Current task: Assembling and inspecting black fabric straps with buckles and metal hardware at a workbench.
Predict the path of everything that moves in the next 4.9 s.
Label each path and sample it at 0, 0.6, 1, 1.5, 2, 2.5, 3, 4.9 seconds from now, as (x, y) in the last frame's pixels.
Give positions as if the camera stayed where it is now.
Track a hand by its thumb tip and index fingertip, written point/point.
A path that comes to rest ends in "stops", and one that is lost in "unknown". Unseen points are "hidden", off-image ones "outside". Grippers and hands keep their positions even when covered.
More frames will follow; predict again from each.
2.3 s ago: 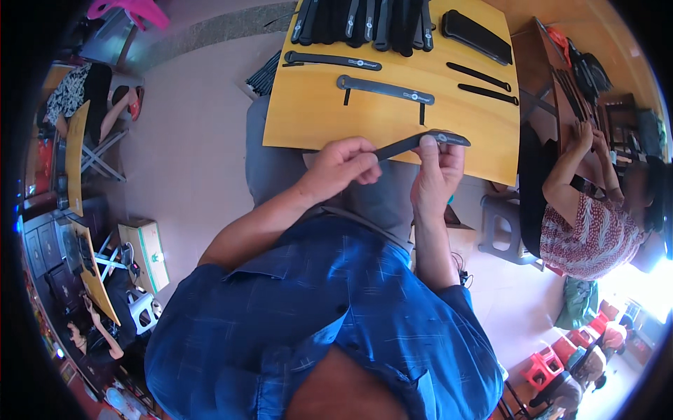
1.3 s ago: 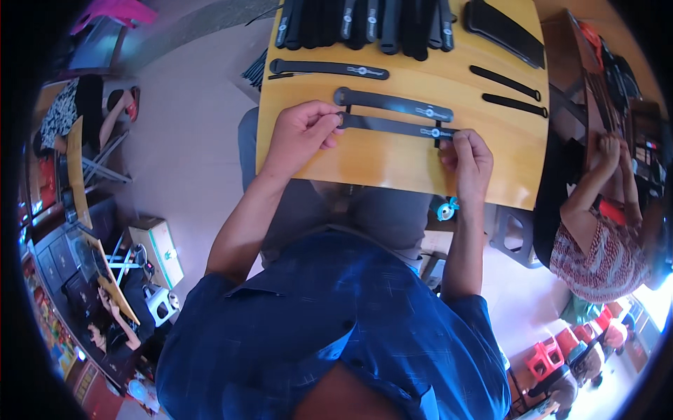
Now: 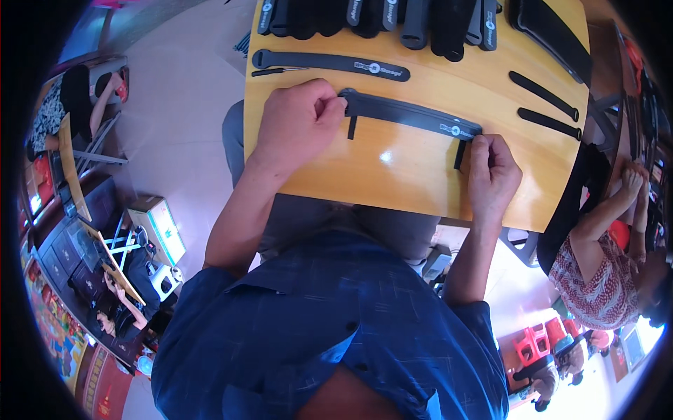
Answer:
grey-black logo strap: (550, 123) (550, 123) (550, 123) (550, 123) (550, 123) (550, 123) (523, 186) (407, 135)
left hand: (342, 105)/(332, 111) (336, 106)/(324, 111) (337, 99)/(324, 104) (378, 153)/(380, 94) (378, 161)/(379, 92) (364, 154)/(362, 86) (369, 235)/(378, 194) (335, 117)/(338, 122)
right hand: (480, 138)/(473, 150) (475, 139)/(473, 149) (472, 136)/(473, 145) (418, 145)/(442, 103) (420, 158)/(462, 117) (441, 142)/(485, 111) (465, 176)/(510, 161) (474, 148)/(474, 143)

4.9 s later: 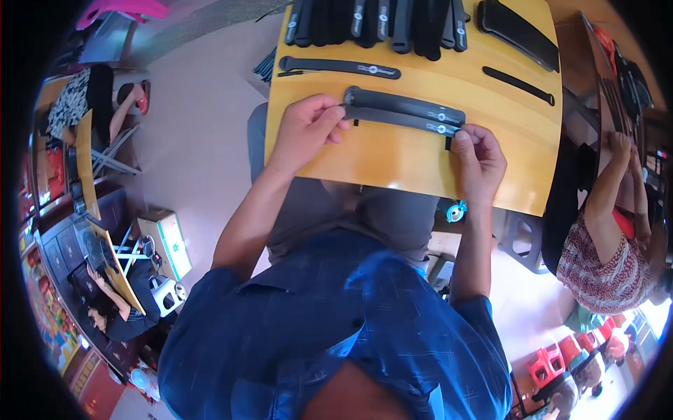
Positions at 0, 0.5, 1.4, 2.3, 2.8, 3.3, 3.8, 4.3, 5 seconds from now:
grey-black logo strap: (402, 120) (405, 113) (404, 112) (403, 112) (409, 106) stops
grey-black logo strap: (519, 84) (519, 84) (519, 84) (519, 84) (519, 84) (519, 84) (519, 84) (511, 150) (463, 213)
left hand: (343, 110)/(346, 115) (345, 107)/(341, 112) (348, 104)/(339, 112) (344, 104)/(334, 112) (384, 165)/(386, 109) (372, 156)/(370, 100) (363, 157)/(356, 98) (368, 218)/(378, 176) (388, 227)/(397, 196)
right hand: (462, 134)/(462, 130) (464, 127)/(464, 123) (464, 126)/(465, 124) (459, 125)/(464, 123) (387, 155)/(406, 110) unknown

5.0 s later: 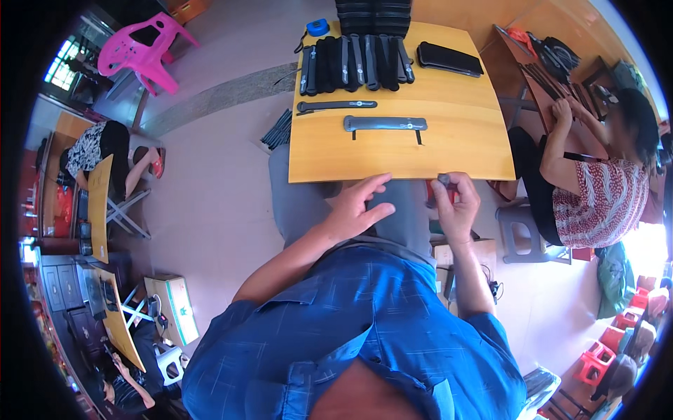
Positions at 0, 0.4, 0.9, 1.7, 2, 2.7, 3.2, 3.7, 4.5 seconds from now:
grey-black logo strap: (444, 181) (412, 172) (400, 149) (385, 133) (383, 133) (384, 132) (383, 130) stops
left hand: (390, 206)/(391, 182) (376, 188)/(379, 188) (356, 157)/(358, 161) (343, 136)/(341, 141) (344, 136)/(340, 141) (346, 136)/(341, 141) (345, 137)/(340, 143) (344, 136)/(338, 143) (345, 135)/(338, 129)
right hand: (434, 185)/(440, 181) (422, 164)/(422, 162) (437, 144)/(434, 148) (430, 133)/(429, 141) (428, 134)/(429, 141) (430, 135)/(431, 142) (428, 134)/(430, 142) (427, 136)/(430, 142) (428, 133)/(434, 120)

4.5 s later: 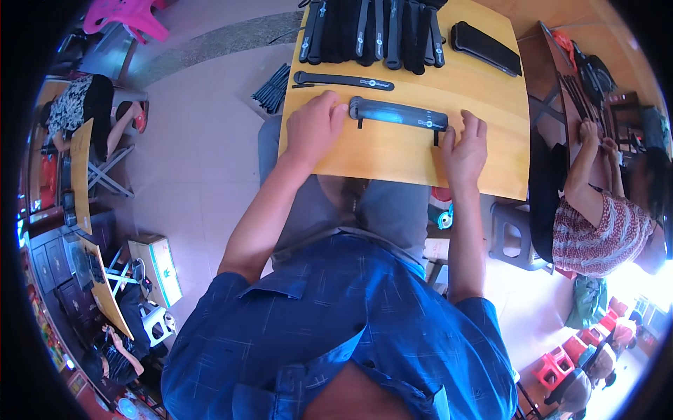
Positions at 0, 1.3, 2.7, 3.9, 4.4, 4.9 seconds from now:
grey-black logo strap: (344, 81) (344, 81) (415, 151) (411, 149) (402, 147) (402, 155)
thin black-handled metal pick: (304, 86) hidden hidden hidden (349, 158) (352, 165)
left hand: (350, 116)/(341, 106) (350, 91)/(354, 77) (329, 91)/(326, 88) (329, 138)/(326, 135) (348, 156)/(344, 153) (347, 159)/(343, 158)
right hand: (448, 129)/(458, 117) (418, 152)/(446, 122) (386, 152)/(384, 144) (383, 151)/(382, 145) (376, 150)/(375, 145) (378, 156)/(376, 151)

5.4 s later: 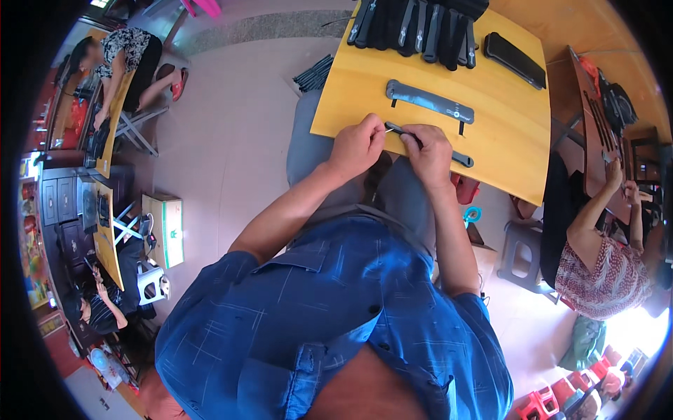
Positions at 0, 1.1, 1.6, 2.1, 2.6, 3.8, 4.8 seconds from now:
grey-black logo strap: (429, 144) (434, 148) (431, 146) (431, 145) (431, 146) (434, 132) (453, 138)
left hand: (382, 132)/(379, 131) (393, 136)/(391, 135) (390, 136)/(396, 129) (382, 132)/(391, 129) (379, 133)/(388, 129) (379, 125)/(390, 123) (388, 148)/(400, 142)
right hand: (406, 135)/(406, 130) (406, 138)/(408, 130) (404, 140)/(406, 134) (405, 140)/(406, 134) (404, 140)/(405, 135) (410, 131)/(412, 125) (399, 148)/(399, 154)

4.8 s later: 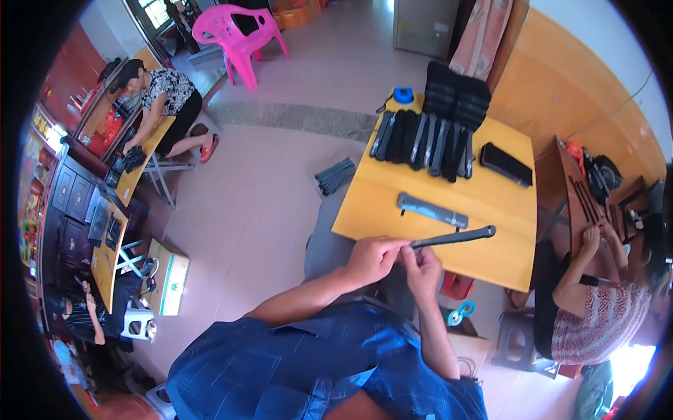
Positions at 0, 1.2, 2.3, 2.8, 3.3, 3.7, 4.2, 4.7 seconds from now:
grey-black logo strap: (450, 238) (435, 225) (488, 288) (493, 294) (490, 299) (484, 273) (433, 255) (417, 243)
black fabric strap: hidden hidden hidden (535, 210) (506, 202) stops
thin black-handled metal pick: hidden hidden (284, 153) (516, 192) hidden hidden hidden hidden
left hand: (397, 247)/(407, 242) (400, 272)/(392, 268) (284, 165)/(270, 160) (516, 210)/(499, 193) (478, 200)/(470, 197) (457, 250)/(465, 236) (402, 259)/(410, 246) (384, 239)/(384, 232)
right hand: (406, 248)/(405, 253) (403, 264)/(396, 264) (493, 326)/(493, 334) (458, 320)/(454, 321) (455, 315)/(451, 314) (449, 277)/(441, 274) (417, 255)/(401, 255) (398, 239)/(399, 233)

